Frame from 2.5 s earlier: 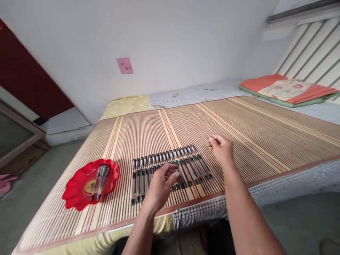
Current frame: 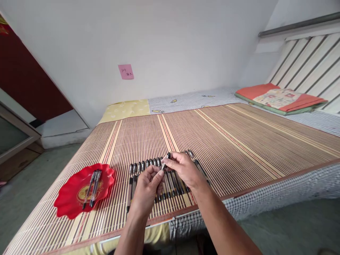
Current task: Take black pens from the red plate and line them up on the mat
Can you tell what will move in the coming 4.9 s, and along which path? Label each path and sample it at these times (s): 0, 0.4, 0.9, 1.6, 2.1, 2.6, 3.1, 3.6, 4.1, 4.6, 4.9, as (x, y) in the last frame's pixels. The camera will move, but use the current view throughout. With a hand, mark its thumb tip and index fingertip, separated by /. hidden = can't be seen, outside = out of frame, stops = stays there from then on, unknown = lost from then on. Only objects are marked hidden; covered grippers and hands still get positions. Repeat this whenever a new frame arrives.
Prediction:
black pen with clear barrel: (161, 171) (159, 171) (157, 169) (165, 169) (168, 171) (169, 172) (169, 173) (167, 171) (160, 171) (163, 175) (163, 175)
black and clear pen cap: (166, 160) (166, 160) (206, 144) (199, 150) (196, 151) stops
left hand: (165, 169)/(161, 175) (164, 170)/(164, 176) (162, 169)/(159, 174) (168, 170)/(166, 175) (170, 171)/(168, 175) (172, 172)/(169, 177) (172, 172)/(169, 177) (170, 170)/(167, 173) (164, 168)/(161, 171) (166, 167)/(165, 177) (168, 169)/(164, 176)
right hand: (161, 160)/(163, 164) (159, 159)/(160, 162) (205, 143)/(206, 143) (198, 153)/(196, 149) (196, 153)/(192, 151) (195, 152)/(191, 150) (196, 152)/(192, 150) (191, 146)/(189, 144) (162, 157)/(159, 158) (164, 160)/(160, 160) (166, 160)/(160, 160)

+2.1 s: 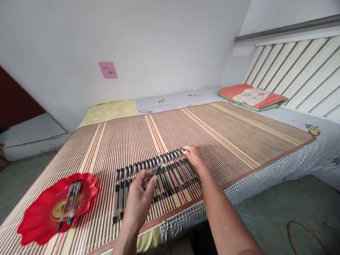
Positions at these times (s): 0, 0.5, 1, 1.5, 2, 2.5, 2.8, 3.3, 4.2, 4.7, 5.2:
black pen with clear barrel: (154, 176) (155, 177) (155, 177) (153, 175) (147, 177) (149, 181) (150, 181) (151, 182) (146, 179) (144, 180) (146, 177)
thin pen refill: hidden hidden hidden hidden hidden hidden hidden hidden (164, 165) (155, 164) (179, 167)
left hand: (157, 175)/(156, 179) (159, 176)/(157, 181) (160, 176)/(157, 180) (158, 174)/(155, 176) (151, 173)/(148, 175) (153, 171)/(153, 182) (155, 174)/(151, 181) (156, 173)/(156, 183) (155, 174)/(155, 177) (155, 175)/(154, 177) (153, 173)/(158, 166)
right hand: (184, 152)/(180, 150) (184, 152)/(180, 150) (184, 152)/(180, 150) (179, 146)/(177, 145) (148, 161)/(145, 162) (150, 164)/(146, 165) (152, 164)/(146, 164) (153, 166)/(152, 164) (168, 151)/(168, 149) (155, 156)/(154, 155) (145, 168)/(147, 168)

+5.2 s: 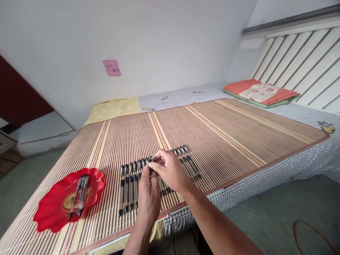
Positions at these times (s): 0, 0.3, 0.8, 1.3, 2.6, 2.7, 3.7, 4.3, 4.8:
black pen with clear barrel: (150, 172) (187, 159) (199, 165) hidden (198, 166) stops
thin pen refill: (183, 163) (191, 164) (203, 166) hidden hidden hidden (202, 166) stops
left hand: (157, 168)/(161, 162) (156, 169)/(157, 159) (159, 168)/(162, 165) (160, 168)/(163, 166) (162, 169)/(164, 168) stops
right hand: (149, 164)/(151, 163) (180, 149)/(180, 149) (193, 154)/(194, 157) unknown

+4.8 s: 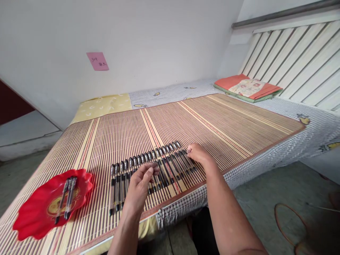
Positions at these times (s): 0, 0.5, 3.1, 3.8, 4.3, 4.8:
black pen with clear barrel: (62, 200) (62, 200) (62, 200) (62, 200) (62, 195) outside
black and clear pen cap: (66, 186) (66, 186) (66, 186) (66, 186) (67, 184) (125, 235)
right hand: (188, 155)/(188, 155) (190, 145)/(189, 147) unknown

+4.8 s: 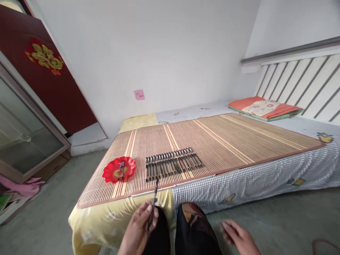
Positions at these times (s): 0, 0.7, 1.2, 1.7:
black pen with clear barrel: (154, 203) (170, 217) (167, 225) (169, 225)
black and clear pen cap: (157, 186) (174, 206) (223, 178) hidden
left hand: (153, 204)/(153, 203) (174, 219)/(170, 225) (170, 225)/(168, 234) (173, 226)/(169, 227)
right hand: (215, 215)/(214, 220) (171, 207)/(168, 208) (223, 172)/(222, 175) (173, 210)/(174, 214)

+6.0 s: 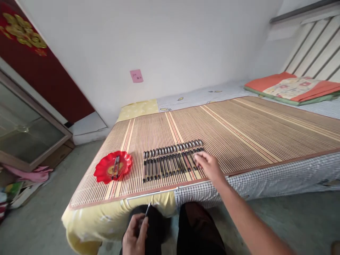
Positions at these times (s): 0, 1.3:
black pen with clear barrel: (144, 217) outside
left hand: (148, 219)/(145, 219) (166, 254)/outside
right hand: (194, 155)/(192, 157) (165, 241)/(162, 239)

